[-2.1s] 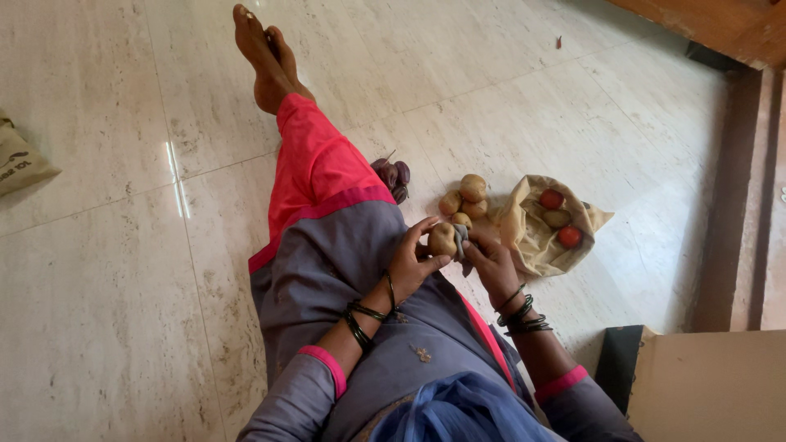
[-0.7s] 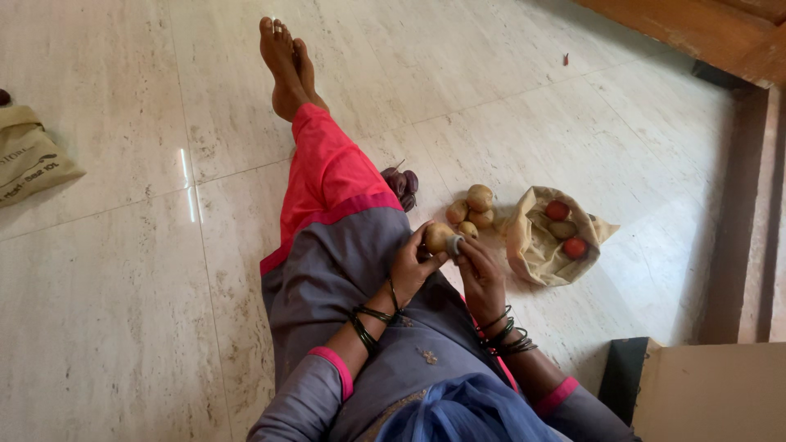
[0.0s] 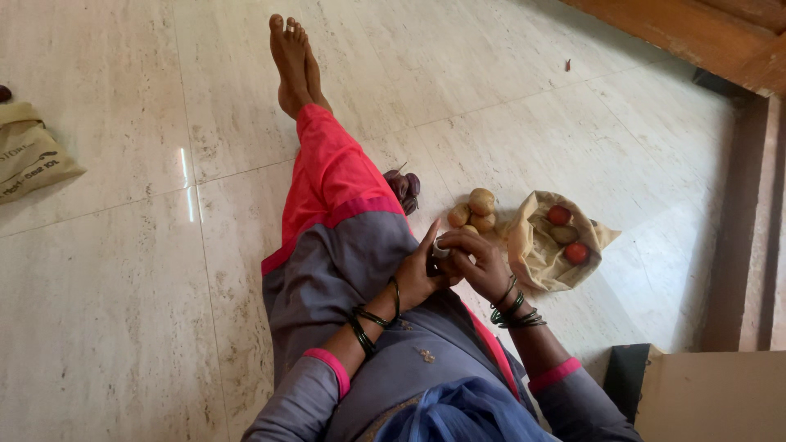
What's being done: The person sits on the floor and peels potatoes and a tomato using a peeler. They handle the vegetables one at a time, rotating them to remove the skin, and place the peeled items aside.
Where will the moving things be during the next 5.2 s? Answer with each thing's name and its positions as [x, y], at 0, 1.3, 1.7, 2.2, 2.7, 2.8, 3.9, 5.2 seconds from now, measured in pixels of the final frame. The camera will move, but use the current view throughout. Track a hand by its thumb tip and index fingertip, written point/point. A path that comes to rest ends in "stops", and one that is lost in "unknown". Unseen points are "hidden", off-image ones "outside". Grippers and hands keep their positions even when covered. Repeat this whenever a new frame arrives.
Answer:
large brown potato: [441, 257] [449, 260] [441, 262] [439, 254] [439, 256] [445, 255] [445, 256] [427, 241]
small grey cloth: [440, 248] [458, 250] [444, 255] [457, 241] [439, 244] [445, 233] stops
left hand: [453, 278]/[434, 220] [465, 284]/[448, 244] [462, 277]/[450, 241] [452, 269]/[443, 238] [456, 272]/[445, 243] [455, 270]/[442, 240] [459, 276]/[454, 256] [433, 249]/[424, 231]
right hand: [455, 252]/[442, 244] [469, 259]/[459, 245] [463, 264]/[452, 253] [453, 272]/[446, 258] [451, 247]/[442, 240] [459, 238]/[447, 232] [459, 245]/[451, 232] [449, 255]/[453, 238]

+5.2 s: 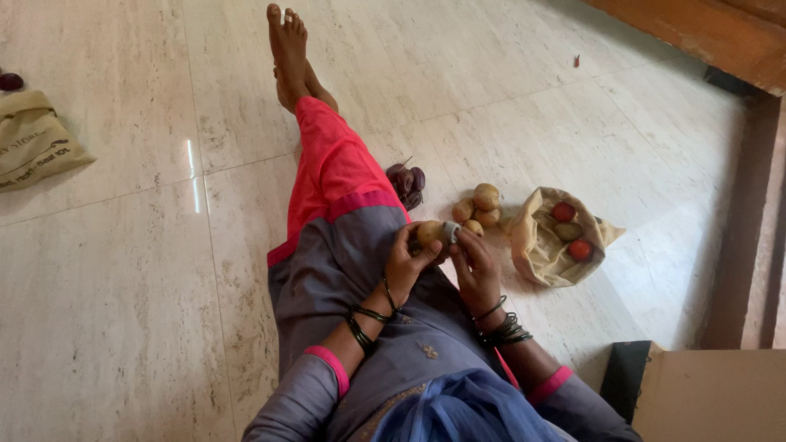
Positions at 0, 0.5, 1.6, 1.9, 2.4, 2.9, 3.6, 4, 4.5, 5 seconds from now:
large brown potato: [431, 236] [434, 244] [443, 253] [450, 254] [437, 241] [442, 244] [448, 253] [444, 241] [448, 255] [440, 242]
small grey cloth: [451, 233] [440, 235] [447, 244] [461, 232] [456, 244] [462, 243] [462, 232] [466, 243] [456, 242] [463, 242]
left hand: [437, 244]/[429, 225] [444, 254]/[440, 237] [456, 268]/[453, 239] [455, 273]/[450, 236] [444, 252]/[435, 225] [444, 253]/[443, 231] [451, 258]/[454, 244] [445, 254]/[439, 226] [449, 263]/[451, 243] [441, 242]/[436, 225]
right hand: [453, 250]/[457, 233] [452, 248]/[444, 231] [457, 254]/[455, 237] [470, 242]/[459, 233] [455, 261]/[460, 244] [461, 248]/[454, 249] [468, 240]/[469, 231] [468, 255]/[465, 248] [467, 250]/[461, 234] [460, 262]/[457, 244]

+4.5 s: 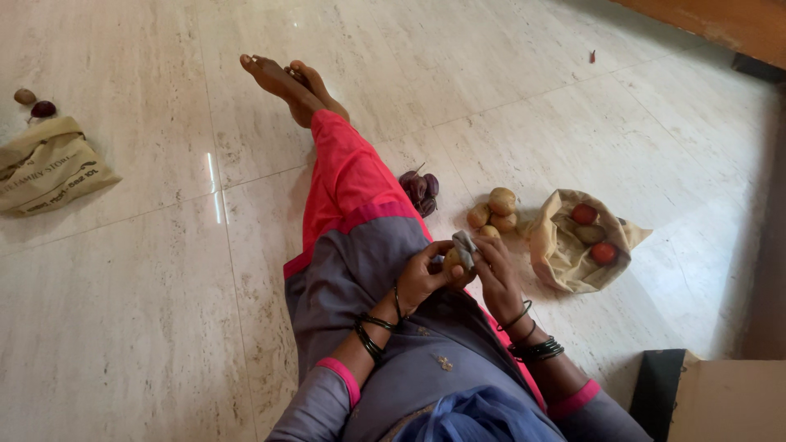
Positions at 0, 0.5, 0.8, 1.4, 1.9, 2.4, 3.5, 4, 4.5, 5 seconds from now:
large brown potato: [457, 262] [448, 248] [457, 258] [466, 259] [472, 251] [508, 242] [517, 238] stops
small grey cloth: [464, 248] [472, 248] [465, 252] [477, 244] [501, 247] [520, 249] [523, 254] [482, 249] hidden hidden
left hand: [458, 270]/[460, 249] [449, 248]/[444, 231] [460, 257]/[465, 245] [472, 282]/[460, 245] [456, 264]/[462, 235] [450, 256]/[455, 239] stops
right hand: [476, 256]/[469, 240] [469, 269]/[466, 250] [469, 271]/[464, 244] [490, 244]/[469, 237] [476, 260]/[471, 239] [496, 244]/[517, 236] [517, 243]/[528, 252] [474, 250]/[483, 235] [448, 272]/[446, 263] [499, 247]/[491, 230]

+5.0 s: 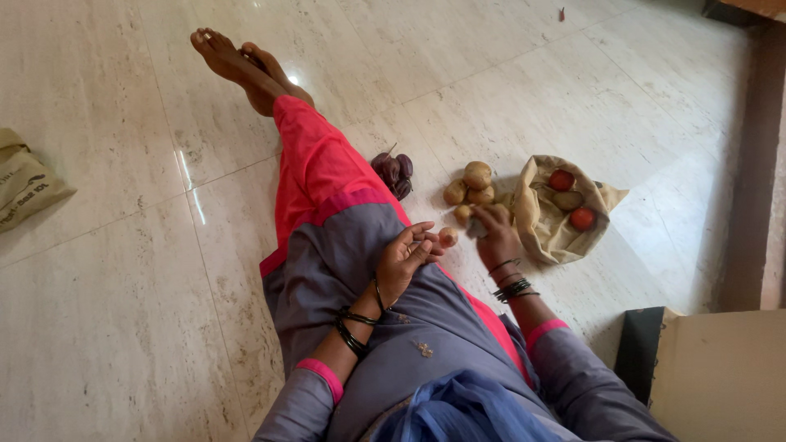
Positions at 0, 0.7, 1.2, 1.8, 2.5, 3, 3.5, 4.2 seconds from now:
red tomato: [582, 217] [582, 217] hidden hidden [461, 238] [429, 254] [422, 246] [422, 243]
small grey cloth: hidden hidden [576, 225] [537, 235] [481, 249] [468, 254] [440, 246] [441, 248]
left hand: [428, 242]/[434, 225] [426, 243]/[433, 226] [427, 244]/[433, 227] [428, 247]/[434, 230] [425, 243]/[432, 225] [448, 265]/[443, 236] [436, 255]/[433, 232] [429, 246]/[433, 233]
right hand: [482, 228]/[472, 212] [546, 230]/[551, 222] [577, 220]/[576, 208] [567, 231]/[575, 224] [455, 245]/[464, 222] [462, 233]/[463, 221] [432, 254]/[435, 225] [443, 255]/[439, 235]

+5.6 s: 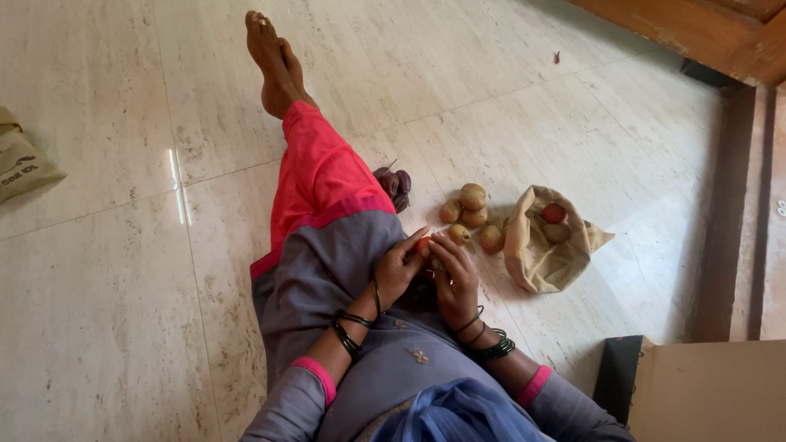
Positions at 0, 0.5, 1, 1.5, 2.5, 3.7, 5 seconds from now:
left hand: [429, 250]/[429, 229] [419, 247]/[420, 239] [427, 251]/[428, 240] [424, 252]/[428, 243] [424, 253]/[426, 238] [422, 255]/[427, 244] [421, 254]/[426, 248]
right hand: [439, 261]/[433, 242] [451, 247]/[433, 243] [443, 252]/[448, 234] [449, 248]/[436, 247] [437, 258]/[432, 242] [442, 255]/[432, 240] [451, 253]/[444, 241]

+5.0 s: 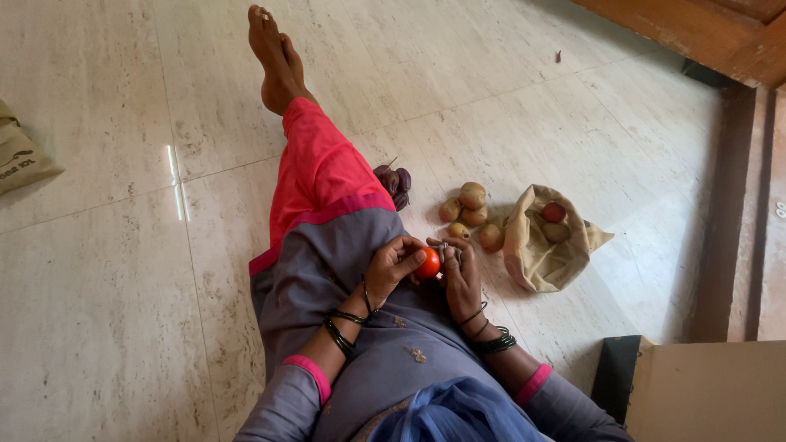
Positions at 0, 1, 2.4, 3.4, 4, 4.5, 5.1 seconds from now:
red tomato: [426, 263] [419, 253] [428, 268] hidden [413, 253] [426, 261] [411, 244]
small grey cloth: [445, 254] [433, 256] [442, 252] [430, 246] [433, 256] [434, 242] [422, 247]
left hand: [421, 254]/[426, 248] [420, 247]/[430, 246] [428, 262]/[433, 253] [421, 256]/[429, 253] [399, 236]/[415, 242] [427, 259]/[430, 242] [404, 239]/[412, 234]
right hand: [451, 252]/[444, 241] [431, 263]/[428, 248] [447, 252]/[441, 239] [430, 269]/[429, 238] [438, 264]/[437, 245] [444, 261]/[438, 241] [431, 274]/[420, 253]

